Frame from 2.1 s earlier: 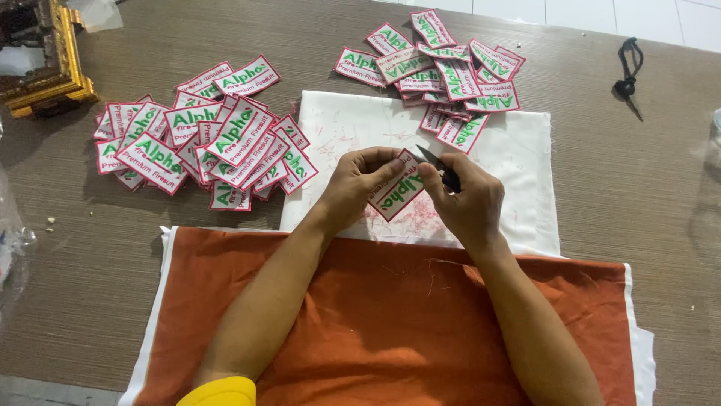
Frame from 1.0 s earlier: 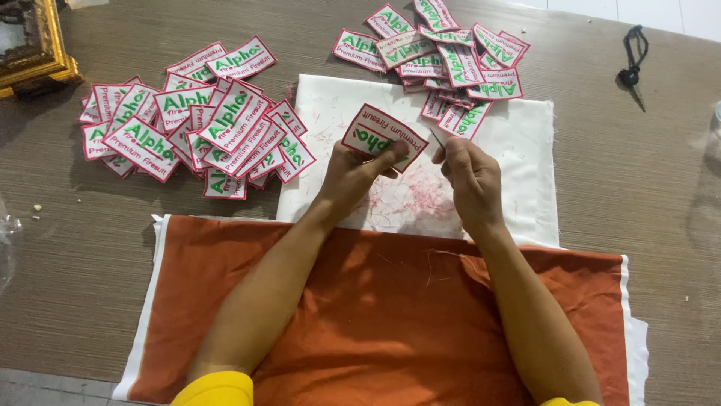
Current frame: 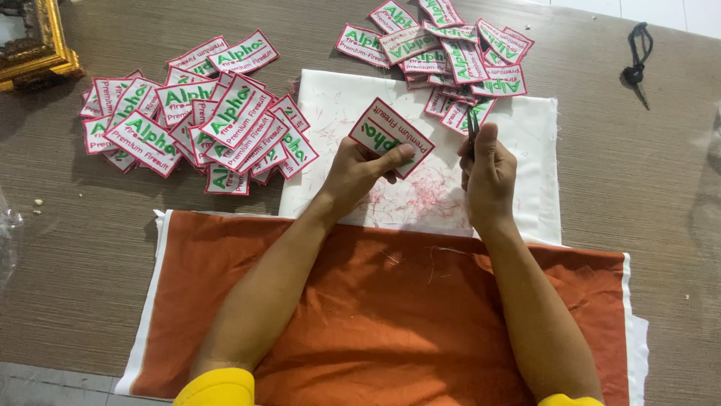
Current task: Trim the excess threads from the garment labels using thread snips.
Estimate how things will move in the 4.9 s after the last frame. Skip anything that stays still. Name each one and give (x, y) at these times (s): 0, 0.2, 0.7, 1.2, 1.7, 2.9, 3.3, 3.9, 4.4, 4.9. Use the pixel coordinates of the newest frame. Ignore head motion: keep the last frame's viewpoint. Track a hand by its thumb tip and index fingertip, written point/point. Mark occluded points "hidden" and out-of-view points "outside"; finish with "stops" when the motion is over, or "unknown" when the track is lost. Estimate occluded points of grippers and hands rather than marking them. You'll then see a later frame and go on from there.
red-bordered Alpha label: (391, 138) (395, 146) (410, 151) (410, 170) (415, 172) (422, 168) (413, 166) (418, 161) (422, 166) (421, 174)
black thread snips: (472, 133) (468, 146) (463, 155) (444, 162) (448, 160) (462, 148) (441, 164) (443, 159) (442, 160) (447, 171)
left hand: (412, 152)/(408, 148) (416, 157)/(412, 153) (407, 142)/(406, 143) (404, 143)/(408, 139) (410, 151)/(414, 142) (409, 138)/(412, 131) (404, 142)/(410, 134) (403, 147)/(400, 135) (417, 156)/(420, 146) (413, 153)/(418, 148)
right hand: (494, 127)/(459, 153) (441, 148)/(437, 144) (431, 151)/(432, 158) (428, 154)/(443, 156) (428, 151)/(447, 153) (438, 148)/(435, 162) (426, 157)/(445, 163) (425, 153)/(447, 165) (425, 153)/(443, 161) (424, 154)/(439, 167)

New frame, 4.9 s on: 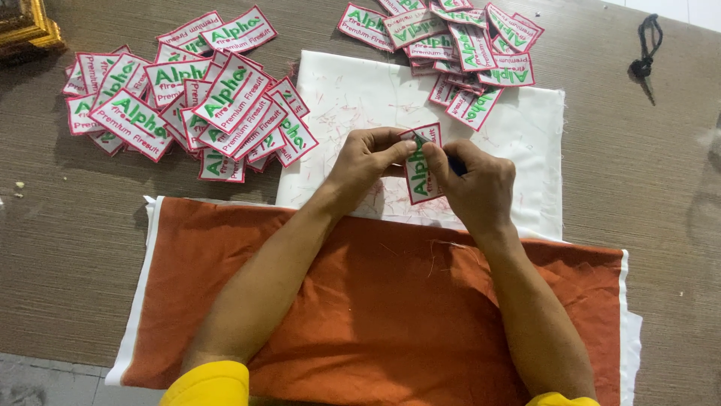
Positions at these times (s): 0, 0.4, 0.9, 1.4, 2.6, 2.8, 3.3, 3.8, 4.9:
red-bordered Alpha label: (425, 164) (424, 165) (426, 127) (424, 138) (422, 142) (418, 140) (424, 148) (426, 148) (429, 128)
black thread snips: (452, 161) (468, 147) (481, 146) (461, 157) (457, 160) (456, 160) (454, 156) (463, 161) (471, 140)
left hand: (417, 142)/(422, 137) (418, 144)/(422, 136) (412, 145)/(415, 131) (410, 162)/(417, 162) (415, 137)/(420, 132) (408, 135)/(412, 129) (418, 144)/(420, 138) (418, 141)/(421, 135) (413, 141)/(421, 127)
right hand: (429, 143)/(443, 156) (442, 136)/(457, 139) (471, 129)/(485, 118) (432, 141)/(456, 137) (433, 151)/(456, 145) (435, 151)/(457, 148) (431, 149)/(455, 146) (436, 147)/(460, 149) (454, 143)/(474, 137)

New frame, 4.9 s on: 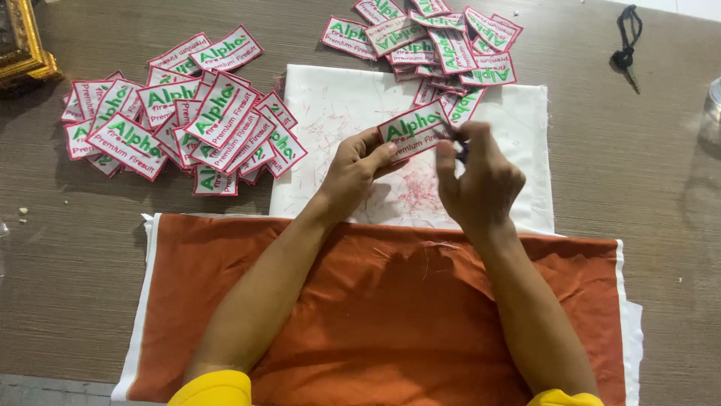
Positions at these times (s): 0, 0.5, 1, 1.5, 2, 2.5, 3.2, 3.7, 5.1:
red-bordered Alpha label: (415, 131) (418, 129) (415, 133) (418, 140) (421, 142) (415, 160) (422, 142) (416, 129) (426, 137)
black thread snips: (455, 140) (434, 150) (443, 160) (439, 155) (449, 164) (441, 159) (491, 138) (429, 152) (442, 161)
left hand: (399, 144)/(407, 131) (400, 143)/(408, 129) (399, 144)/(405, 131) (397, 147)/(389, 112) (400, 148)/(389, 108) (393, 152)/(397, 122) (393, 148)/(394, 125) (398, 139)/(391, 119) (398, 144)/(395, 119)
right hand: (439, 144)/(459, 137) (418, 145)/(442, 141) (425, 155)/(438, 150) (418, 149)/(440, 146) (418, 147)/(437, 149) (419, 153)/(443, 151) (470, 126)/(477, 133) (413, 147)/(436, 142) (415, 148)/(432, 154)

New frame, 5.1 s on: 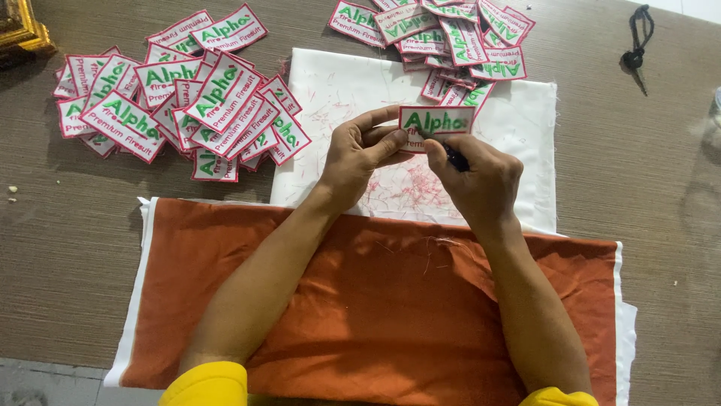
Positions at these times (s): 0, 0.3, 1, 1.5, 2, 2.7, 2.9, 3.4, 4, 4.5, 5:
red-bordered Alpha label: (436, 129) (438, 122) (426, 111) (431, 110) (429, 108) (427, 113) (429, 113) (428, 115) (441, 121) (440, 126) (427, 113)
black thread snips: (451, 155) (457, 150) (441, 144) (442, 147) (441, 148) (439, 149) (437, 151) (457, 157) (442, 156) (469, 146) (436, 155)
left hand: (407, 135)/(404, 109) (409, 132)/(404, 109) (413, 133)/(406, 110) (410, 131)/(398, 105) (413, 133)/(402, 108) (412, 136)/(405, 109) (411, 137)/(403, 109) (410, 135)/(401, 108) (420, 150)/(413, 113) (416, 151)/(414, 117) (410, 138)/(401, 109)
right hand: (424, 140)/(441, 146) (434, 134)/(449, 147) (424, 139)/(444, 143) (422, 142)/(444, 144) (422, 140)/(442, 150) (424, 142)/(437, 156) (421, 142)/(436, 155) (437, 133)/(441, 151) (421, 139)/(431, 130) (453, 128)/(449, 134) (419, 144)/(429, 157)

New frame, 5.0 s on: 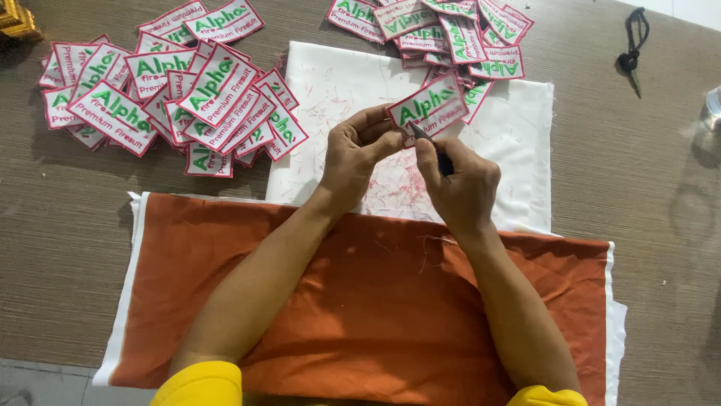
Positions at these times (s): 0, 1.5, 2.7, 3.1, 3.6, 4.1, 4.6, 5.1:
black thread snips: (436, 152) (513, 121) (434, 146) (434, 148) (434, 155) (443, 149) (437, 145) (436, 149)
left hand: (410, 134)/(402, 105) (412, 136)/(409, 118) (405, 133)/(404, 116) (402, 137)/(408, 133) (399, 138)/(404, 136) (398, 141)/(409, 137) (402, 136)/(405, 125) (395, 135)/(402, 130)
right hand: (420, 141)/(429, 154) (522, 125)/(491, 140) (423, 141)/(438, 137) (418, 144)/(434, 145) (411, 148)/(431, 155) (425, 143)/(437, 149) (418, 142)/(439, 144) (418, 145)/(438, 147)

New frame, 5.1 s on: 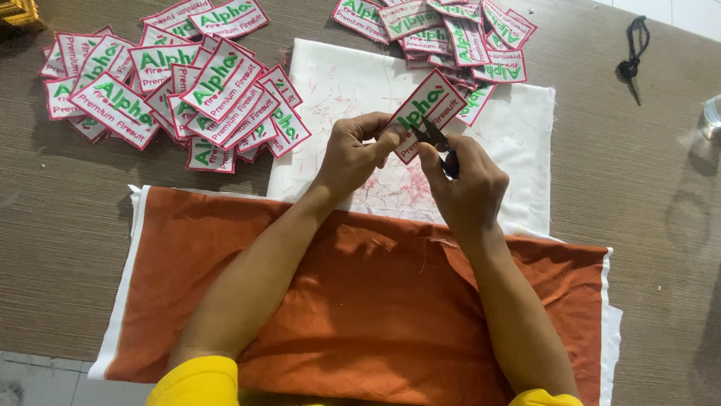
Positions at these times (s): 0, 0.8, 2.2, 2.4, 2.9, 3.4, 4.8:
red-bordered Alpha label: (422, 115) (421, 115) (446, 145) (442, 147) (441, 146) (418, 149) (410, 138)
black thread snips: (440, 148) (441, 148) (506, 141) (466, 140) (496, 121) (474, 127) (444, 142)
left hand: (400, 133)/(407, 128) (404, 130)/(410, 127) (430, 151)/(440, 141) (426, 154)/(438, 143) (424, 151)/(432, 136) (428, 143)/(429, 131) (411, 131)/(416, 121)
right hand: (422, 143)/(442, 146) (422, 144)/(444, 146) (494, 114)/(482, 121) (420, 149)/(477, 107) (448, 130)/(465, 122) (441, 127)/(446, 126) (433, 139)/(455, 134)

